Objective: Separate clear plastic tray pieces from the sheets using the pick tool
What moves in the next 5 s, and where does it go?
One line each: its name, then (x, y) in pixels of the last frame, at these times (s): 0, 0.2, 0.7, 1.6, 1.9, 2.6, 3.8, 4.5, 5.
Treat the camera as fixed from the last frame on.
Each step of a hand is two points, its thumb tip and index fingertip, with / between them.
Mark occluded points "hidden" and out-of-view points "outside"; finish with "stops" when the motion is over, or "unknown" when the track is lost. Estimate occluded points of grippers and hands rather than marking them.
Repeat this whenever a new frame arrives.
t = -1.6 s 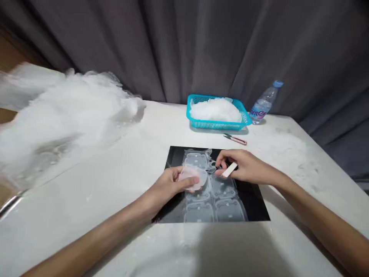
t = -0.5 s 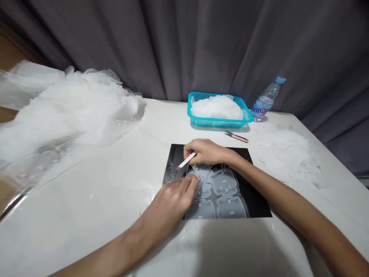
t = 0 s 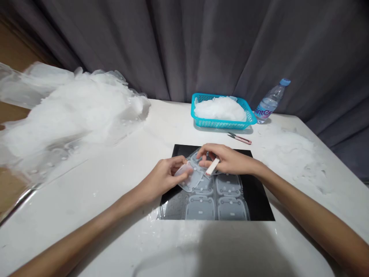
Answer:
white pick tool: (212, 166) (211, 169) (213, 168) (205, 154) (225, 165) (223, 174) (260, 156) (260, 186) (258, 187)
clear molded plastic sheet: (215, 192) (215, 192) (215, 192) (215, 189) (217, 189) (217, 189) (209, 181) (215, 178) (215, 178)
clear plastic tray piece: (190, 175) (190, 176) (191, 179) (192, 182) (198, 173) (202, 168) hidden hidden hidden
left hand: (194, 170)/(190, 174) (193, 173)/(192, 175) (193, 176)/(194, 174) (195, 176)/(197, 179) (194, 169)/(196, 171) (196, 176)/(200, 171) (197, 174)/(201, 151) (223, 190)/(227, 171) (225, 190)/(226, 170)
right hand: (200, 163)/(199, 160) (202, 171)/(198, 171) (203, 173)/(202, 174) (206, 153)/(207, 154) (208, 169)/(207, 160) (213, 162)/(217, 165) (257, 138)/(228, 150) (238, 184)/(233, 184) (236, 185)/(230, 184)

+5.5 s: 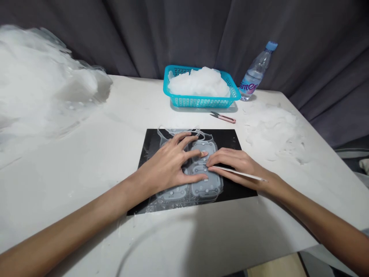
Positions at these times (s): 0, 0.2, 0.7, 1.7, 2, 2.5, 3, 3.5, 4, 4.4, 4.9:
white pick tool: (236, 173) (238, 175) (244, 170) (246, 136) (258, 134) (240, 157) (208, 150) (202, 149) (217, 146) (223, 151) (216, 158)
clear plastic tray piece: (204, 151) (204, 151) (204, 151) (212, 133) (217, 125) (189, 166) (189, 166) (192, 163) (191, 155) (191, 160) (193, 167)
left hand: (206, 176)/(204, 154) (206, 177)/(204, 155) (206, 177)/(205, 154) (206, 176)/(199, 130) (206, 161)/(194, 143) (199, 156)/(194, 152) (198, 158)/(189, 150) (193, 154)/(187, 157) (198, 152)/(196, 148) (206, 159)/(193, 154) (208, 166)/(194, 155)
right hand: (215, 170)/(206, 171) (215, 170)/(207, 173) (222, 170)/(215, 170) (225, 124)/(222, 130) (231, 121)/(226, 130) (220, 136)/(206, 141) (192, 152)/(196, 155) (196, 139)/(200, 142) (199, 152)/(203, 153) (203, 155)/(202, 157) (205, 153)/(202, 157)

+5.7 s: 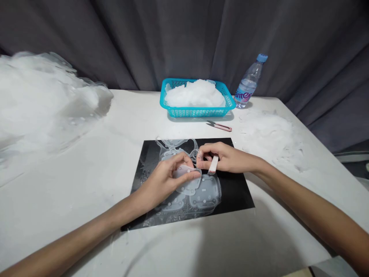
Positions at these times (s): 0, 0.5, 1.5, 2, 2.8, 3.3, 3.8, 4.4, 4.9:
white pick tool: (213, 164) (220, 150) (233, 190) (280, 106) (213, 166) (202, 178) (202, 187) (205, 180) (211, 175)
clear plastic tray piece: (187, 178) (189, 179) (195, 178) (253, 120) hidden hidden hidden hidden hidden
left hand: (200, 174)/(191, 172) (199, 175)/(189, 174) (184, 181)/(191, 184) (171, 182)/(172, 166) (172, 204)/(180, 170) (174, 205)/(178, 167) (175, 206)/(178, 167) (178, 188)/(177, 167) (178, 190)/(178, 167)
right hand: (198, 168)/(202, 168) (205, 145)/(205, 141) (203, 179)/(206, 179) (259, 111)/(262, 114) (179, 174)/(188, 178) (181, 184)/(179, 186) (181, 187)/(180, 188) (181, 182)/(182, 187) (185, 179)/(190, 182)

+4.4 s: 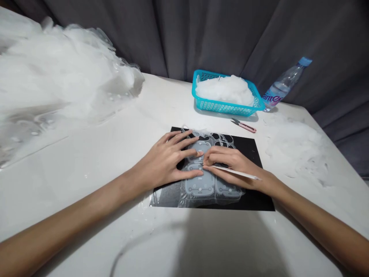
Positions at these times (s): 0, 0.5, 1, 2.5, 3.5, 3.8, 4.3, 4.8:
white pick tool: (232, 171) (239, 166) (234, 173) (246, 144) (206, 145) (216, 139) (218, 153) (208, 150)
clear plastic tray piece: (199, 151) (199, 151) (199, 151) (189, 173) (194, 168) (189, 159) (187, 161) (195, 179)
left hand: (202, 174)/(200, 154) (202, 175)/(201, 155) (202, 175)/(200, 154) (197, 159)/(193, 157) (189, 167)/(188, 175) (187, 152)/(181, 154) (202, 161)/(186, 147) (210, 178)/(197, 163)
right hand: (207, 168)/(208, 173) (212, 166)/(216, 169) (209, 169)/(209, 171) (213, 136)/(202, 153) (200, 135)/(205, 139) (203, 131)/(206, 135) (202, 151)/(201, 155) (205, 140)/(205, 144)

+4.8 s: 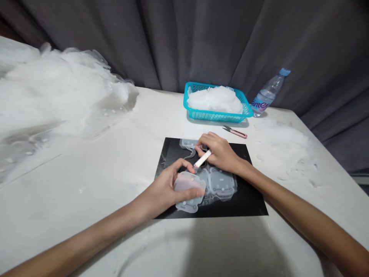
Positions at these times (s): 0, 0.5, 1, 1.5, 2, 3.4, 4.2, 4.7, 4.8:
white pick tool: (202, 159) (220, 181) (216, 174) (246, 99) (266, 165) (262, 204) (259, 206) (259, 163) (260, 155)
clear molded plastic sheet: (207, 175) (203, 181) (203, 181) (203, 181) (209, 164) stops
clear plastic tray piece: (189, 190) (180, 171) (187, 170) hidden hidden hidden hidden hidden hidden
clear plastic tray piece: (222, 182) (222, 182) (222, 182) (222, 182) (222, 182) (222, 182) (222, 182) (231, 155) (232, 149)
left hand: (203, 188)/(191, 173) (190, 173)/(182, 168) (190, 175)/(182, 164) (190, 192)/(189, 151) (206, 192)/(211, 176) (216, 216)/(226, 191) (216, 213)/(227, 192) (213, 210)/(226, 192) (213, 211)/(227, 192)
right hand: (198, 149)/(198, 153) (195, 177)/(195, 168) (200, 163)/(201, 164) (243, 95)/(246, 98) (253, 154)/(237, 165) (237, 192)/(232, 196) (234, 193)/(227, 190) (241, 152)/(232, 152) (244, 142)/(236, 146)

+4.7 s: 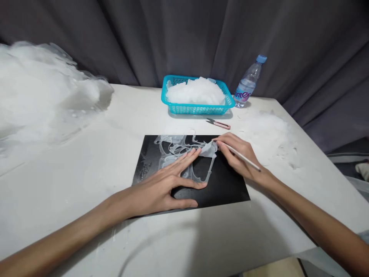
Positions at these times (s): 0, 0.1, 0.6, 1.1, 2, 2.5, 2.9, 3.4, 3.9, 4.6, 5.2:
white pick tool: (238, 154) (239, 147) (243, 199) (212, 179) (223, 179) (221, 183) (226, 151) (222, 195) (231, 123) (219, 158) (207, 189)
clear molded plastic sheet: (186, 158) (186, 158) (186, 158) (186, 158) (186, 158) (182, 155) (189, 153) (183, 152) (183, 156) (180, 161) (178, 159)
clear plastic tray piece: (209, 149) (211, 142) (194, 173) (192, 181) (195, 175) (196, 183) (187, 174) (182, 178) (211, 106) hidden hidden
left hand: (195, 205)/(207, 186) (194, 206)/(208, 186) (196, 159)/(199, 164) (201, 173)/(195, 169) (193, 169)/(191, 167) (198, 182)/(200, 186) (195, 176)/(192, 177) (191, 180)/(186, 181) (168, 183)/(176, 175) (162, 214)/(180, 187) (165, 220)/(181, 192)
right hand: (220, 145)/(212, 146) (223, 134)/(217, 140) (210, 196)/(193, 186) (199, 165)/(200, 171) (206, 168)/(208, 171) (206, 173)/(208, 179) (222, 141)/(223, 136) (200, 179)/(198, 179) (220, 109)/(220, 113) (203, 148)/(192, 158) (185, 191)/(178, 194)

